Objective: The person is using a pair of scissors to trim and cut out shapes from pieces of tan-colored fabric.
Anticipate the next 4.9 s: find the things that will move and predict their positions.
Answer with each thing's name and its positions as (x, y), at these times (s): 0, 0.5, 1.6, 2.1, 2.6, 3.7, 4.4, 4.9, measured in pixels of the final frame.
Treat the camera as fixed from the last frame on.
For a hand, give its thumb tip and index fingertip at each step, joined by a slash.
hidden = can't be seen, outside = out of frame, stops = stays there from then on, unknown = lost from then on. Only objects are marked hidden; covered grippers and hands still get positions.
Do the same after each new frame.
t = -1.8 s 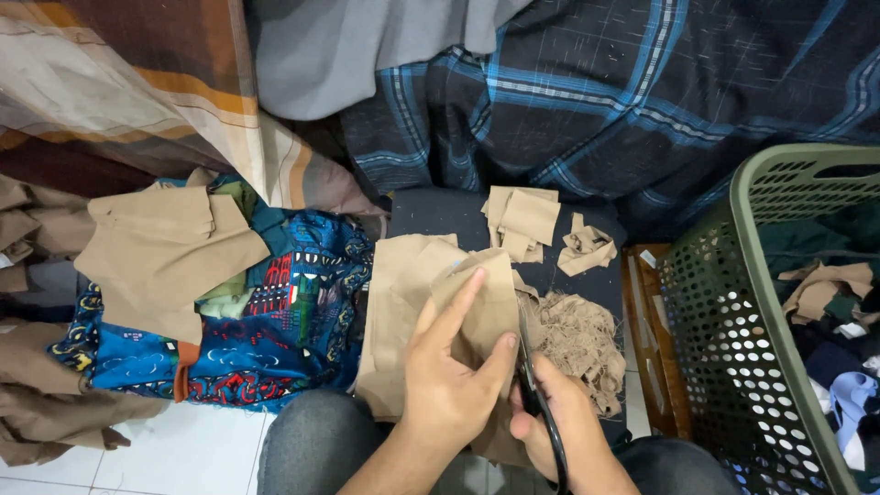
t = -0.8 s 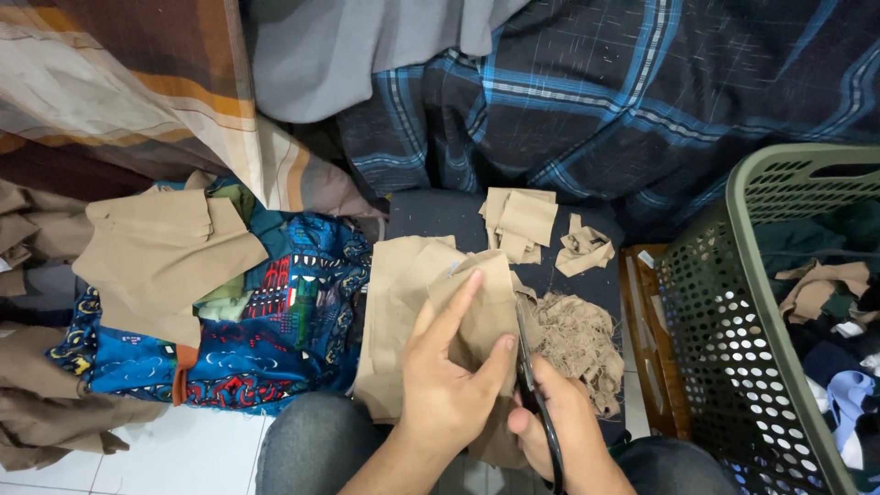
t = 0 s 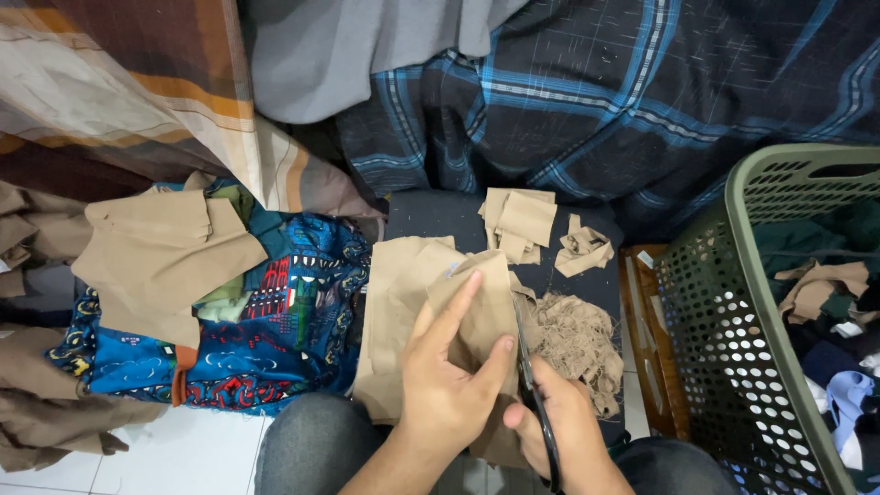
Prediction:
black-handled scissors: (528, 385) (556, 372) (533, 386) (527, 387) stops
right hand: (511, 410)/(507, 372) (532, 397)/(520, 356) (531, 418)/(497, 326) (510, 423)/(489, 343) (503, 429)/(494, 368) (501, 423)/(506, 399) (501, 421)/(483, 362) (505, 417)/(531, 408)

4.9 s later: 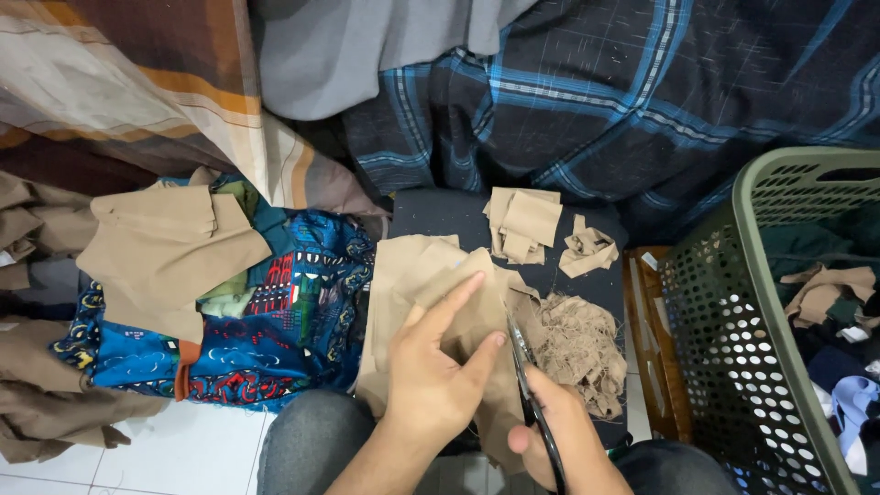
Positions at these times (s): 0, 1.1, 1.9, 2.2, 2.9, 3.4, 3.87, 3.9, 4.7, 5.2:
black-handled scissors: (527, 391) (538, 385) (574, 375) (562, 378) (532, 393) stops
tan fabric piece: (480, 329) (484, 335) (499, 356) (495, 344) (492, 343) stops
left hand: (496, 337)/(477, 277) (488, 323)/(478, 280) (498, 333)/(508, 312) (511, 344)/(501, 302) (506, 346)/(505, 303) (503, 339)/(498, 302) stops
right hand: (506, 419)/(532, 409) (512, 418)/(515, 381) (533, 383)/(536, 350) (540, 397)/(531, 358) (516, 416)/(499, 342) (508, 425)/(501, 347) (506, 422)/(506, 362) (506, 423)/(506, 364) (504, 419)/(511, 381) (505, 424)/(499, 364)

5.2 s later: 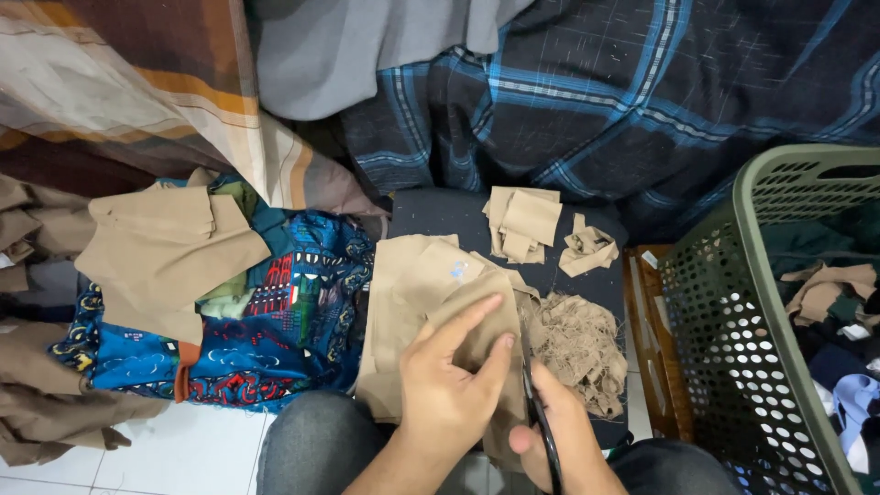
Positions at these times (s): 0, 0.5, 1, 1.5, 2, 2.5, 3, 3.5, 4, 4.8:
black-handled scissors: (531, 389) (531, 388) (533, 390) (532, 390) (533, 389) (532, 390) (533, 390) (561, 378) (535, 384) (536, 391)
left hand: (504, 335)/(498, 299) (503, 335)/(496, 297) (504, 333)/(495, 295) (504, 334)/(500, 296) (508, 338)/(500, 298) (508, 336)/(500, 298) (506, 336)/(500, 297) (511, 341)/(504, 297) (496, 330)/(471, 278) (512, 346)/(496, 296)
right hand: (509, 422)/(502, 362) (513, 419)/(510, 380) (534, 449)/(534, 373) (524, 419)/(496, 355) (524, 419)/(501, 363) (513, 415)/(506, 367) (502, 419)/(500, 373) (514, 384)/(524, 361) (522, 414)/(496, 346) (532, 434)/(542, 366)

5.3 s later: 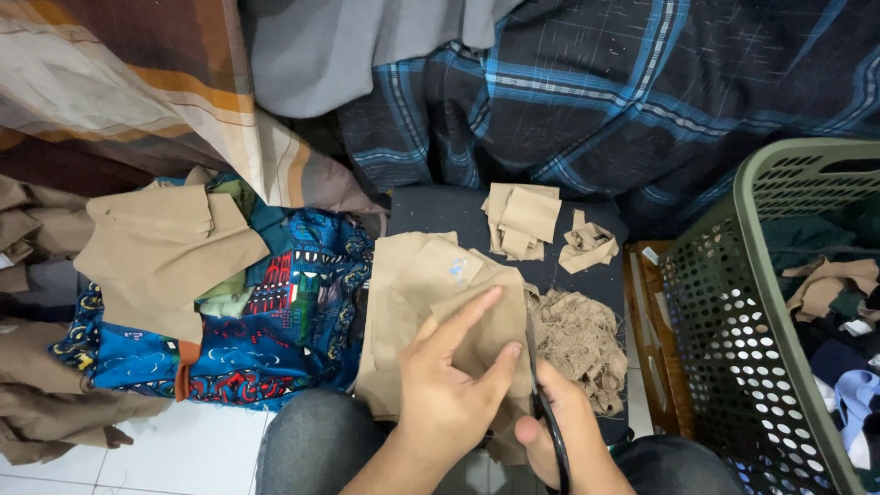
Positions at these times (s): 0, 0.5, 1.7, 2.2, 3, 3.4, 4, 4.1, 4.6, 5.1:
black-handled scissors: (536, 385) (536, 384) (539, 384) (567, 372) (534, 384) (534, 387) (542, 381) (544, 384) (539, 390) (535, 385)
tan fabric piece: (495, 340) (495, 339) (495, 338) (499, 339) (478, 333) (484, 332) (481, 335) (470, 334) (479, 330) (487, 329)
left hand: (512, 342)/(498, 291) (512, 342)/(498, 291) (512, 343)/(500, 291) (516, 345)/(502, 293) (492, 324)/(458, 267) (501, 331)/(476, 275) (489, 324)/(460, 268) (476, 313)/(452, 257) (490, 320)/(468, 265) (504, 331)/(480, 273)
right hand: (522, 416)/(498, 365) (517, 419)/(503, 367) (489, 406)/(503, 392) (513, 380)/(526, 355) (521, 411)/(492, 350) (537, 416)/(482, 355) (549, 417)/(512, 386) (561, 421)/(511, 393) (550, 420)/(502, 388) (523, 410)/(506, 391)

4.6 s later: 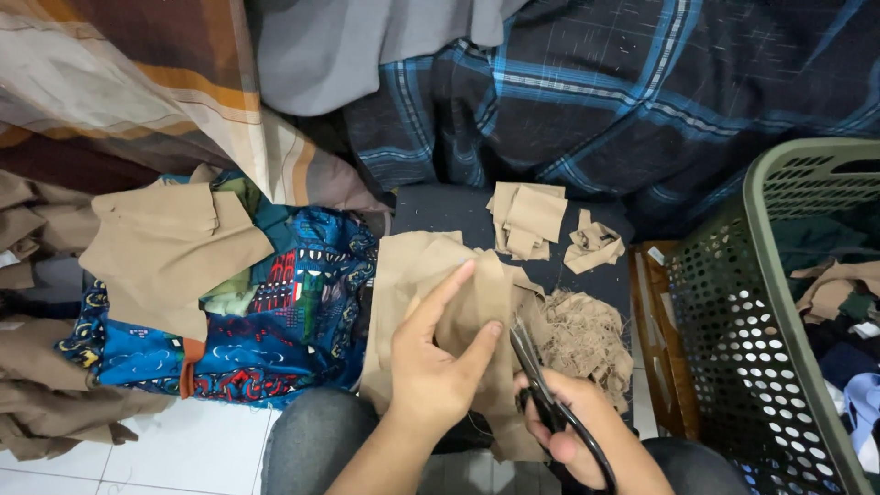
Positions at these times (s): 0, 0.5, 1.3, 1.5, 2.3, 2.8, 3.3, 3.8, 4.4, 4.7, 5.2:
black-handled scissors: (542, 393) (538, 387) (542, 386) (542, 386) (540, 381) (541, 384) (543, 384) (542, 383) (542, 382) (541, 383) (574, 366)
tan fabric piece: (481, 333) (490, 332) (498, 336) stops
left hand: (492, 322)/(471, 266) (507, 334)/(483, 275) (516, 340)/(495, 281) (516, 342)/(495, 282) (514, 343)/(493, 281) (515, 342)/(492, 281) (519, 346)/(500, 285) (517, 345)/(499, 284) (517, 344)/(499, 283) (518, 347)/(498, 284) (516, 342)/(492, 279)
right hand: (553, 424)/(505, 390) (526, 413)/(508, 393) (528, 409)/(502, 363) (530, 412)/(509, 371) (525, 407)/(510, 373) (531, 412)/(507, 357) (532, 411)/(502, 368) (529, 406)/(512, 377) (520, 402)/(509, 367) (511, 404)/(514, 374) (525, 370)/(534, 342)

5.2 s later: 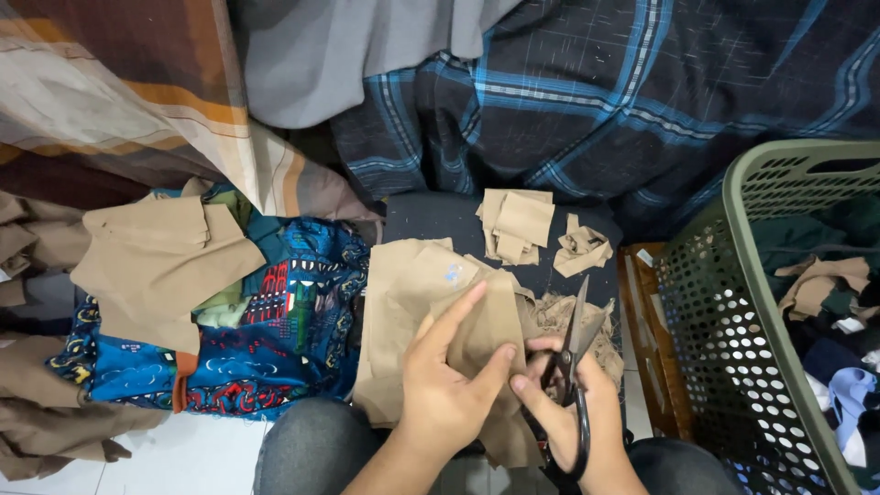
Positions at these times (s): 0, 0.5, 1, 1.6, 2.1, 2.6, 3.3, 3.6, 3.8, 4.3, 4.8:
black-handled scissors: (567, 368) (544, 397) (530, 389) (529, 395) (528, 394) (528, 394) (529, 396) (550, 382) (561, 376) (537, 394) (527, 398)
tan fabric piece: (490, 342) (479, 350) (477, 342) (483, 345) (484, 346) (484, 345) (485, 346) (485, 344) (487, 345) (468, 352) (477, 349)
left hand: (506, 347)/(481, 285) (482, 328)/(463, 283) (494, 340)/(470, 286) (499, 345)/(476, 289) (498, 348)/(476, 289) (499, 346)/(477, 289) (500, 347)/(476, 290) (500, 346)/(475, 288) (499, 346)/(475, 287) (473, 326)/(444, 275) (494, 347)/(471, 285)
right hand: (518, 374)/(527, 346) (512, 410)/(504, 361) (529, 422)/(488, 345) (522, 431)/(496, 351) (514, 430)/(501, 356) (511, 426)/(497, 374) (501, 429)/(495, 372) (506, 403)/(521, 369) (504, 389)/(523, 356) (500, 417)/(498, 364) (519, 430)/(482, 339)

